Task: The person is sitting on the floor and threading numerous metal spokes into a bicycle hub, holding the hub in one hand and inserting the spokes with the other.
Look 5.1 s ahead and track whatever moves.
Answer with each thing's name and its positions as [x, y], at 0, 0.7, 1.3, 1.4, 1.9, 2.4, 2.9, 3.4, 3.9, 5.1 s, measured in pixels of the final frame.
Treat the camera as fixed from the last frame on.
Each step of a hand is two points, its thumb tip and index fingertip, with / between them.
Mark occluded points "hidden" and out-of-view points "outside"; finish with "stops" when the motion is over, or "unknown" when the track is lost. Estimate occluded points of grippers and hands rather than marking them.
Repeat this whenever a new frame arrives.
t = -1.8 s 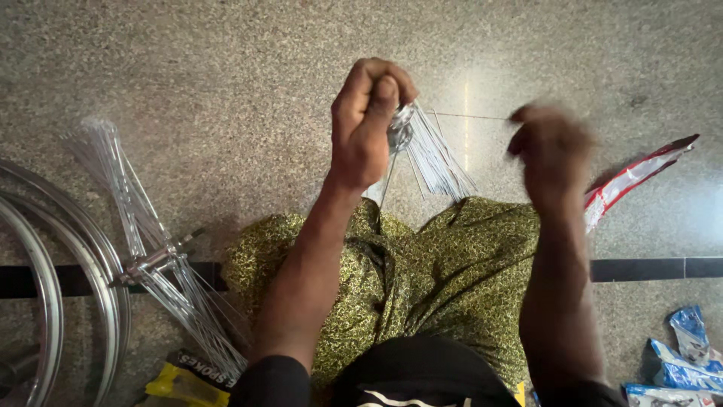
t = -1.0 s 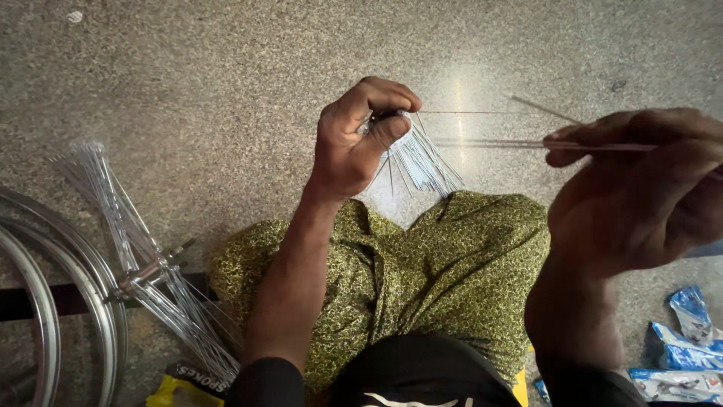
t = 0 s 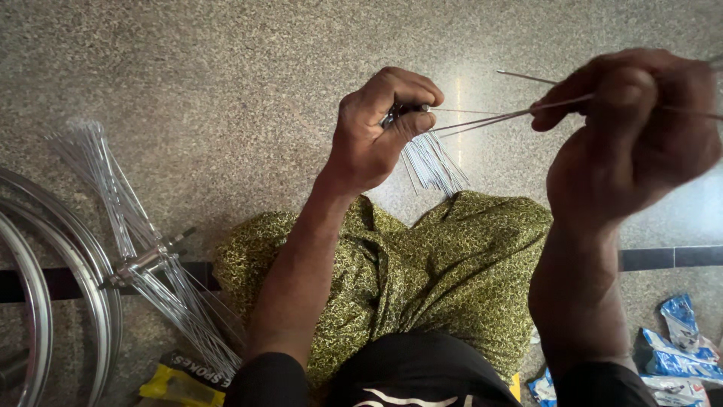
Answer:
silver bicycle hub with spokes: [404, 118] [411, 124] [410, 127] [411, 125] [412, 124] [413, 126] [415, 128] [416, 133] [408, 149] [593, 137]
small bunch of metal spokes: [576, 102] [584, 92] [537, 74] [550, 120] [588, 107] [569, 98] hidden hidden hidden hidden
left hand: [436, 116]/[428, 107] [436, 118]/[436, 110] [432, 123]/[437, 113] [432, 120]/[439, 112] [434, 118]/[439, 110] [437, 116]/[442, 111] [438, 118]/[445, 108] [432, 112]/[438, 105] [420, 123]/[430, 113] [375, 27]/[368, 25]
right hand: [627, 89]/[602, 73] [662, 49]/[626, 35] [562, 47]/[554, 42] [508, 73]/[511, 74] [537, 103]/[523, 71] [517, 88]/[501, 54] [479, 92]/[498, 37] [381, 158]/[400, 108] [394, 178]/[391, 140] [597, 198]/[601, 153]

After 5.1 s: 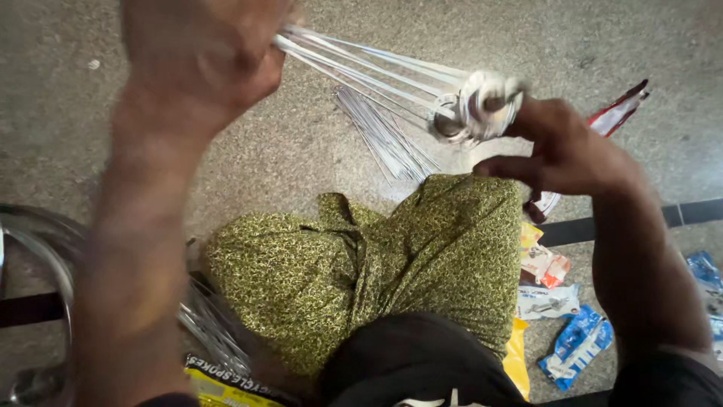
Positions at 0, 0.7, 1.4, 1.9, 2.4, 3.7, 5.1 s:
silver bicycle hub with spokes: [477, 109] [376, 147] [307, 118] [275, 135] [241, 155] [263, 150] [255, 177]
small bunch of metal spokes: hidden hidden hidden hidden hidden [446, 121] [347, 154]
left hand: [272, 46]/[266, 45] [312, 88]/[298, 81] [266, 87]/[260, 79] [192, 152]/[188, 139] [106, 162]/[124, 153] [166, 134]/[183, 126] [157, 117]/[186, 127]
right hand: [480, 165]/[468, 122] [388, 33]/[361, 70] [455, 78]/[447, 73] [374, 160]/[379, 141] [374, 142]/[380, 145] [430, 124]/[426, 123] [318, 165]/[314, 160]

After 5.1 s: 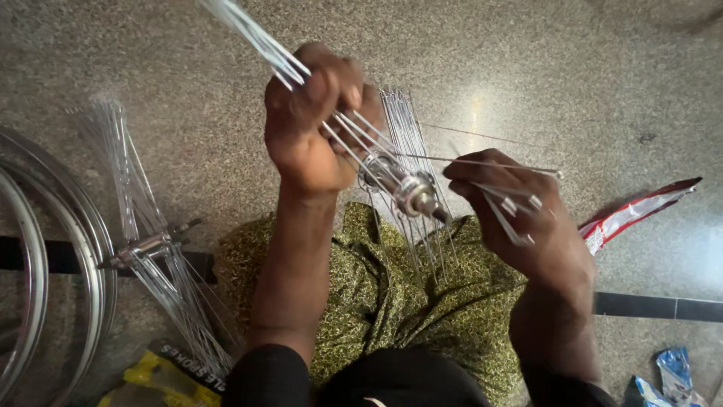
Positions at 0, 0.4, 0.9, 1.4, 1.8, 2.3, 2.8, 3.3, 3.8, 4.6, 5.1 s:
silver bicycle hub with spokes: [398, 184] [378, 154] [373, 153] [375, 148] [378, 147] [378, 144] [381, 145] [378, 146] [398, 120] [410, 126] [411, 126]
small bunch of metal spokes: [491, 187] [571, 187] [552, 191] [540, 181] [521, 176] [544, 109] [544, 123] [447, 118] [569, 207] [581, 183] [568, 163]
left hand: [318, 86]/[339, 105] [285, 16]/[315, 62] [285, 13]/[314, 56] [284, 8]/[313, 52] [287, 7]/[317, 51] [288, 7]/[316, 51] [285, 11]/[315, 54] [280, 11]/[309, 55] [255, 44]/[297, 66] [267, 44]/[313, 75] [272, 44]/[317, 72]
right hand: [454, 187]/[446, 179] [606, 211]/[569, 182] [574, 213]/[525, 194] [552, 198]/[514, 184] [487, 173]/[468, 161] [531, 106]/[497, 112] [537, 127]/[495, 111] [441, 147]/[443, 149] [672, 237]/[638, 204] [623, 197]/[578, 171] [570, 157]/[533, 148]

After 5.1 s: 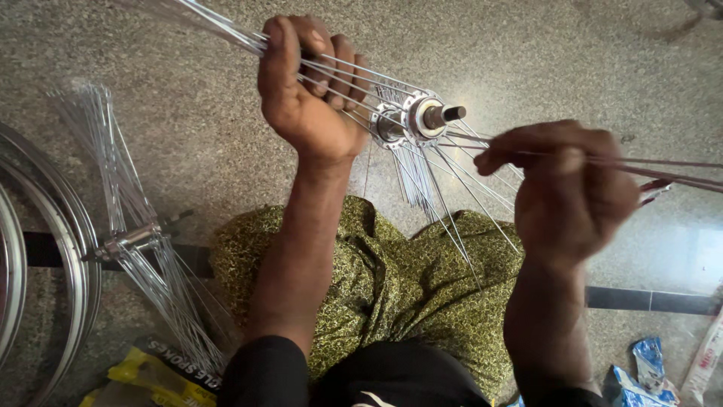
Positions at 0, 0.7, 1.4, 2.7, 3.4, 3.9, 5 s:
silver bicycle hub with spokes: [409, 121] [403, 118] [405, 115] [401, 106] [402, 107] [404, 109] [406, 127]
small bunch of metal spokes: [559, 156] [571, 155] [562, 138] [568, 221] [543, 181] [552, 167] hidden
left hand: [273, 35]/[317, 65] [262, 28]/[307, 60] [258, 27]/[304, 59] [250, 40]/[298, 66] [261, 43]/[304, 69] [261, 47]/[305, 72] [319, 67]/[331, 75]
right hand: [561, 149]/[526, 142] [637, 167]/[602, 138] [628, 142]/[589, 121] [637, 221]/[628, 197] [553, 174]/[552, 154] [538, 152]/[536, 133] [411, 165]/[422, 149]

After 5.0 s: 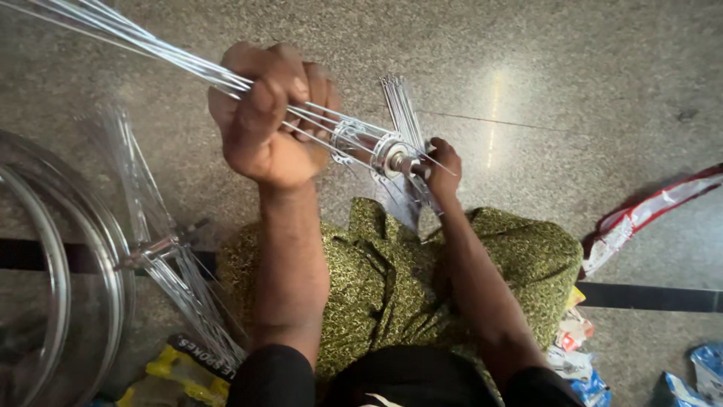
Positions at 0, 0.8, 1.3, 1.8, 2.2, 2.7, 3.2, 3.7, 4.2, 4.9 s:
silver bicycle hub with spokes: [371, 148] [367, 134] [365, 132] [363, 131] [369, 147] [373, 158] [376, 153] [383, 155] stops
small bunch of metal spokes: hidden [639, 225] [501, 247] [440, 199] [535, 360] [554, 246] [540, 254] [527, 245] [524, 258] hidden
left hand: [266, 94]/[285, 98] [254, 87]/[281, 86] [209, 76]/[247, 91] [226, 79]/[259, 90] [246, 68]/[275, 81] [280, 96]/[310, 99] [275, 90]/[307, 95] [273, 86]/[296, 96] [272, 88]/[298, 97] [268, 81]/[291, 90]
right hand: [419, 160]/[431, 143] [671, 211]/[668, 202] [506, 256]/[502, 226] [416, 209]/[415, 203] [565, 363]/[550, 341] [669, 305]/[642, 245] [586, 290]/[576, 238] [520, 237]/[499, 203] [511, 248]/[494, 215] [422, 212]/[445, 166]

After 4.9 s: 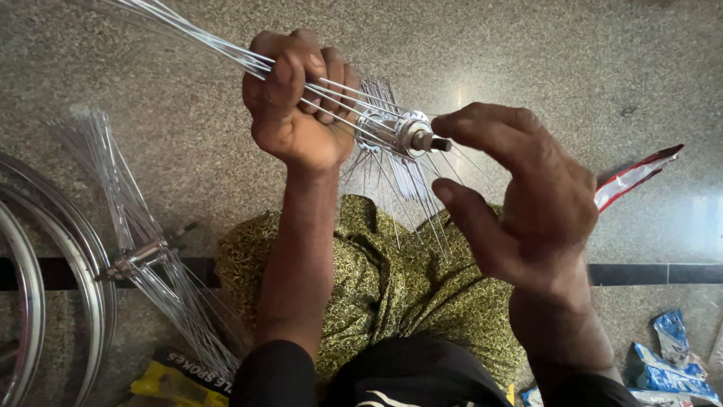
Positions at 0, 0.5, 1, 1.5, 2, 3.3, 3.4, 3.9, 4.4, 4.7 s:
silver bicycle hub with spokes: [393, 132] [371, 124] [343, 108] [340, 112] [309, 120] [364, 124] [369, 125] [398, 160] [410, 166] [417, 158]
small bunch of metal spokes: hidden hidden hidden [411, 138] [506, 155] [547, 125] [591, 133] [569, 191] [566, 199] [630, 213]
left hand: [285, 66]/[306, 76] [314, 96]/[322, 90] [255, 93]/[266, 95] [222, 71]/[238, 75] [135, 74]/[166, 85] [239, 50]/[264, 69] [245, 53]/[270, 70] [296, 60]/[318, 80] [330, 59]/[347, 84] [328, 60]/[345, 84]
right hand: [440, 174]/[462, 124] [509, 114]/[510, 98] [389, 154]/[400, 136] [406, 136]/[404, 144] [501, 148]/[498, 140] [541, 134]/[530, 138] [567, 138]/[552, 136] [548, 205]/[540, 202] [574, 221]/[561, 215] [595, 216]/[588, 209]

